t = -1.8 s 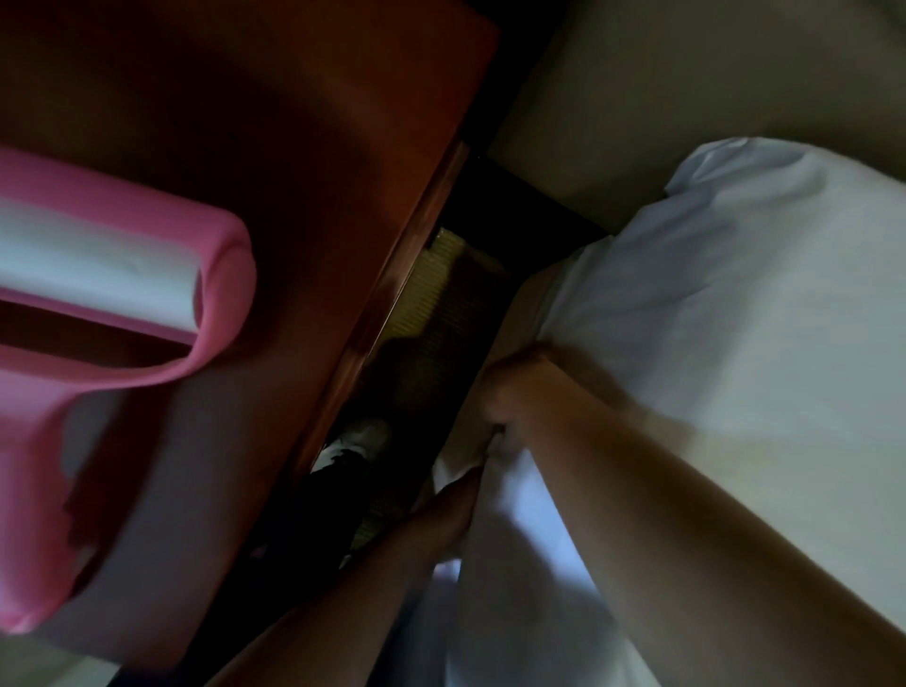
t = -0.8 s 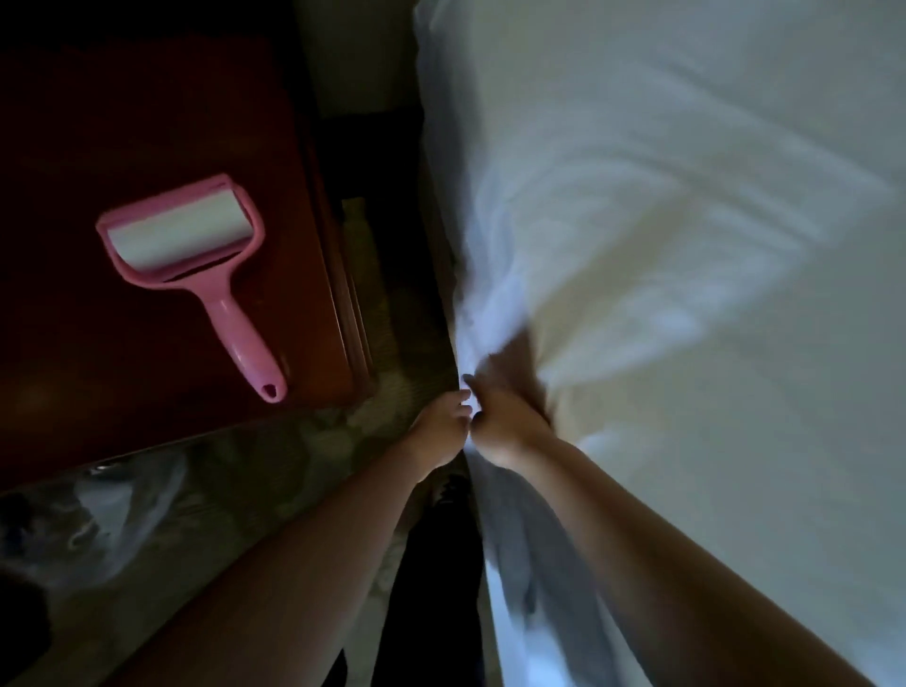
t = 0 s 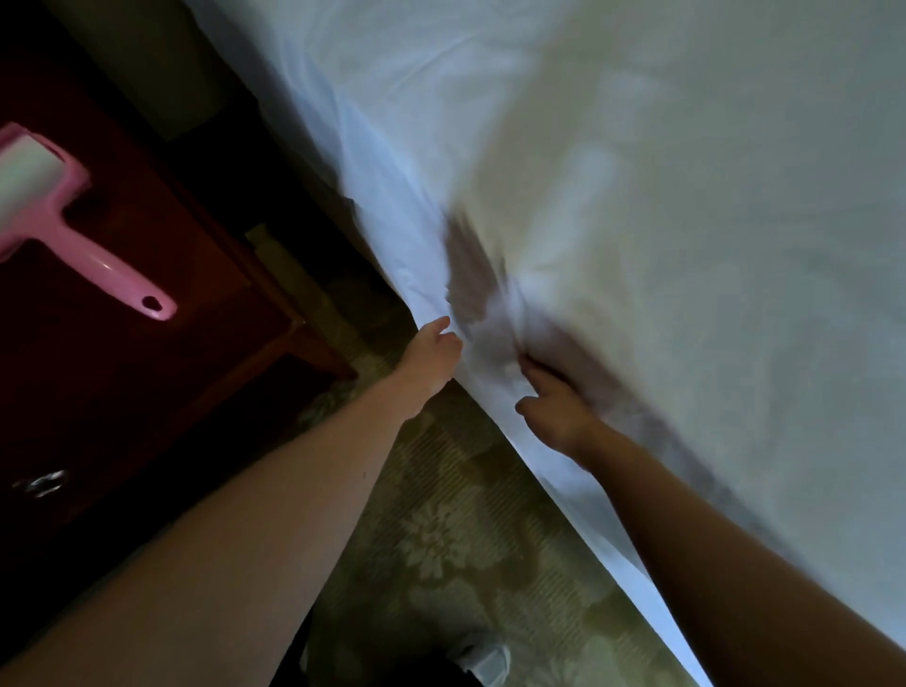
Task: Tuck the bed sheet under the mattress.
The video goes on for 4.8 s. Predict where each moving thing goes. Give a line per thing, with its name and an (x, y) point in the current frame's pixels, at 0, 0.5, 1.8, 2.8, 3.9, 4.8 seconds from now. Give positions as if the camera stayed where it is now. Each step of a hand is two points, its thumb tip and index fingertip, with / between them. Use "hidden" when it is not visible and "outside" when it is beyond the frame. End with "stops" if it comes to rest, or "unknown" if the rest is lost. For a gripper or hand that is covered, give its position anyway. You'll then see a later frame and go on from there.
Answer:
white bed sheet: (637, 255) (585, 246) (585, 279) (556, 244) (566, 245) (541, 221)
left hand: (455, 339)/(446, 316) (437, 308)/(447, 298) (444, 273)/(473, 298) (452, 266)/(463, 304) (431, 281)/(440, 271) (423, 252)/(448, 249)
right hand: (523, 403)/(520, 355) (476, 376)/(478, 333) (512, 361)/(516, 339) (492, 336)/(497, 316) (505, 350)/(493, 332) (469, 328)/(485, 310)

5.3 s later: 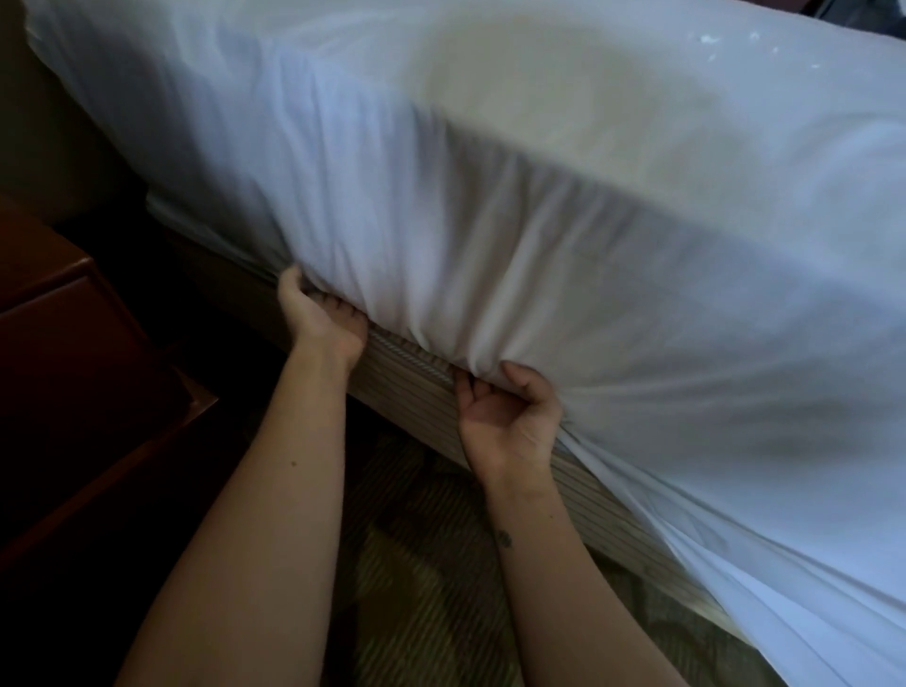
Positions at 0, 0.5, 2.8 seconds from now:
white bed sheet: (566, 212) (641, 245) outside
left hand: (316, 261)/(341, 256) (432, 345)/(419, 347) (780, 561)/(817, 529)
right hand: (496, 367)/(508, 345) (533, 406)/(503, 396) outside/(890, 538)

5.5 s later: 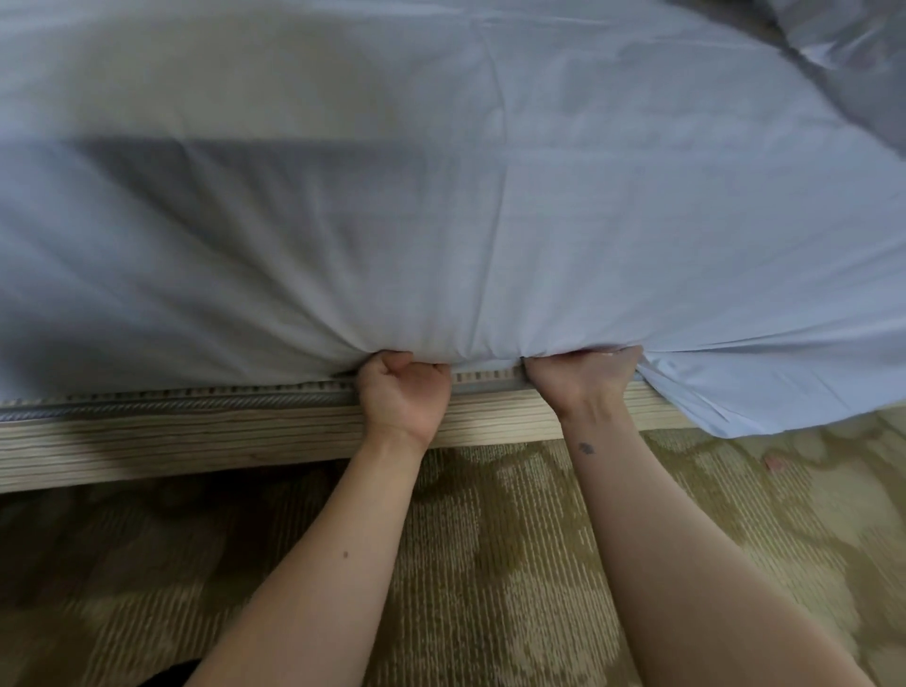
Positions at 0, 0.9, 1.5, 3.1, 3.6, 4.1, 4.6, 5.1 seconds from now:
white bed sheet: (453, 198) (376, 191) (347, 176) (584, 200) (589, 207) (594, 212) (675, 209) (777, 248)
left hand: (416, 356)/(409, 320) (398, 375)/(382, 336) (404, 384)/(429, 364) (658, 335)/(672, 314) unknown
right hand: (616, 316)/(577, 290) (595, 332)/(538, 307) (651, 344)/(649, 367) (836, 308)/(753, 318) (850, 327)/(823, 325) (862, 329)/(829, 323) outside/(870, 317) (895, 336)/outside

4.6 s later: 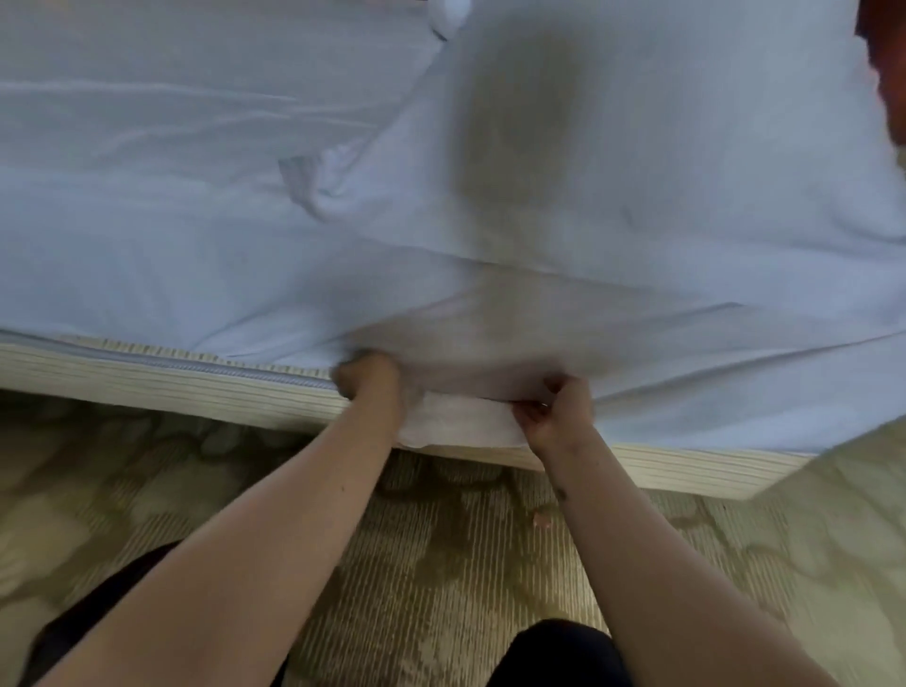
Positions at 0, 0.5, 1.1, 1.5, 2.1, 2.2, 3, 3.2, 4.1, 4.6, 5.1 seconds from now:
white bed sheet: (241, 241) (331, 284) (342, 287) (292, 268) (302, 270) (308, 270) (345, 279) (344, 278) (270, 263) (294, 271) (300, 269)
left hand: (378, 351)/(367, 355) (441, 370)/(451, 358) (462, 379)/(463, 376) (448, 400)/(456, 410) (462, 400)/(472, 408) (466, 402)/(476, 403) (487, 378)/(484, 369) (487, 373)/(482, 364) (433, 400)/(437, 398) (421, 376)/(422, 383) (418, 373)/(430, 365)
right hand: (541, 381)/(535, 374) (553, 397)/(565, 389) (559, 404)/(547, 402) (487, 384)/(487, 407) (530, 391)/(507, 410) (540, 405)/(520, 411) (593, 385)/(561, 363) (582, 370)/(553, 342) (605, 384)/(543, 339) (593, 381)/(540, 355) (599, 382)/(542, 353)

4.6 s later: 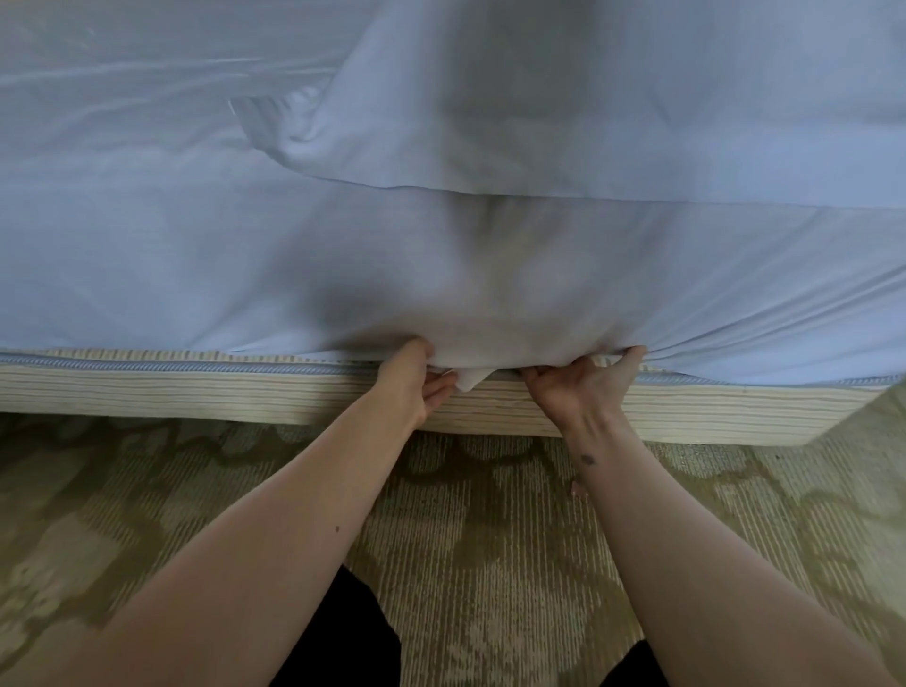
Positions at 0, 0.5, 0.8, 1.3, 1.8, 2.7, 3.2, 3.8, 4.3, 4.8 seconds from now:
white bed sheet: (283, 248) (289, 246) (330, 254) (345, 256) (495, 284) (584, 290) (607, 302) (624, 299) (618, 300) (525, 285)
left hand: (436, 349)/(438, 357) (432, 346)/(444, 337) (431, 322)/(457, 294) (416, 322)/(444, 304) (618, 373)/(617, 349) (742, 370)/(770, 369) (762, 371)/(777, 379) (878, 373)/(895, 377) (855, 371)/(867, 366) (571, 345)/(582, 338)
right hand: (628, 332)/(564, 311) (636, 333)/(566, 309) (629, 328)/(559, 311) (618, 335)/(559, 327) (665, 365)/(659, 361) (900, 337)/(861, 351) outside outside (900, 378)/(871, 362) (720, 330)/(681, 325)

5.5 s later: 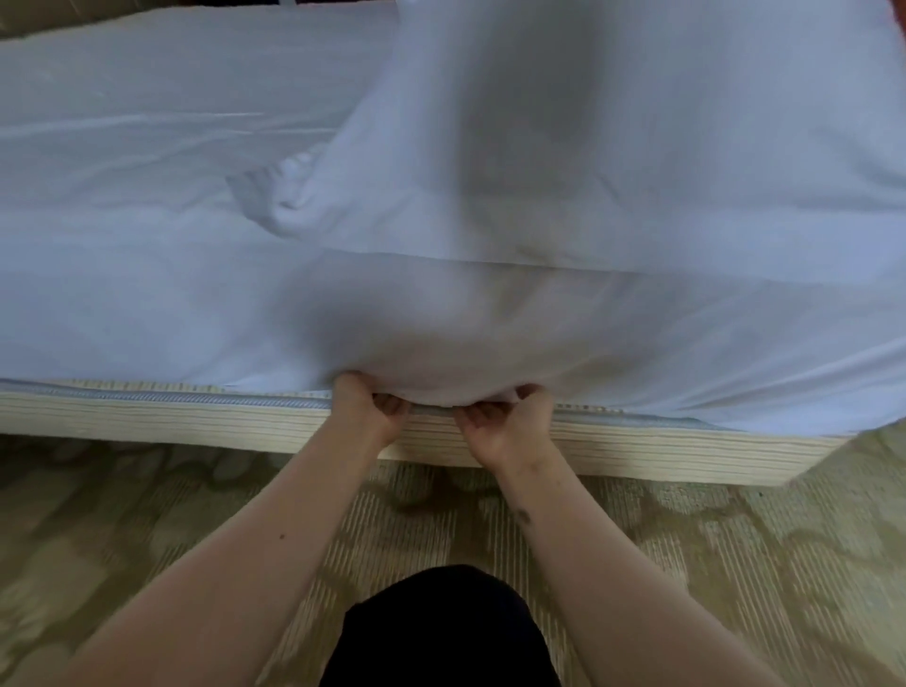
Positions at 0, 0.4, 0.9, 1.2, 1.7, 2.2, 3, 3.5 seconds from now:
white bed sheet: (269, 283) (232, 286) (234, 289) (218, 287) (116, 126) stops
left hand: (384, 380)/(387, 372) (349, 368)/(349, 339) (337, 368)/(352, 338) (335, 370)/(352, 352) (215, 162)/(235, 153) unknown
right hand: (514, 374)/(483, 365) (513, 371)/(502, 347) (514, 372)/(484, 338) (499, 374)/(472, 353) (388, 201)/(379, 235) unknown

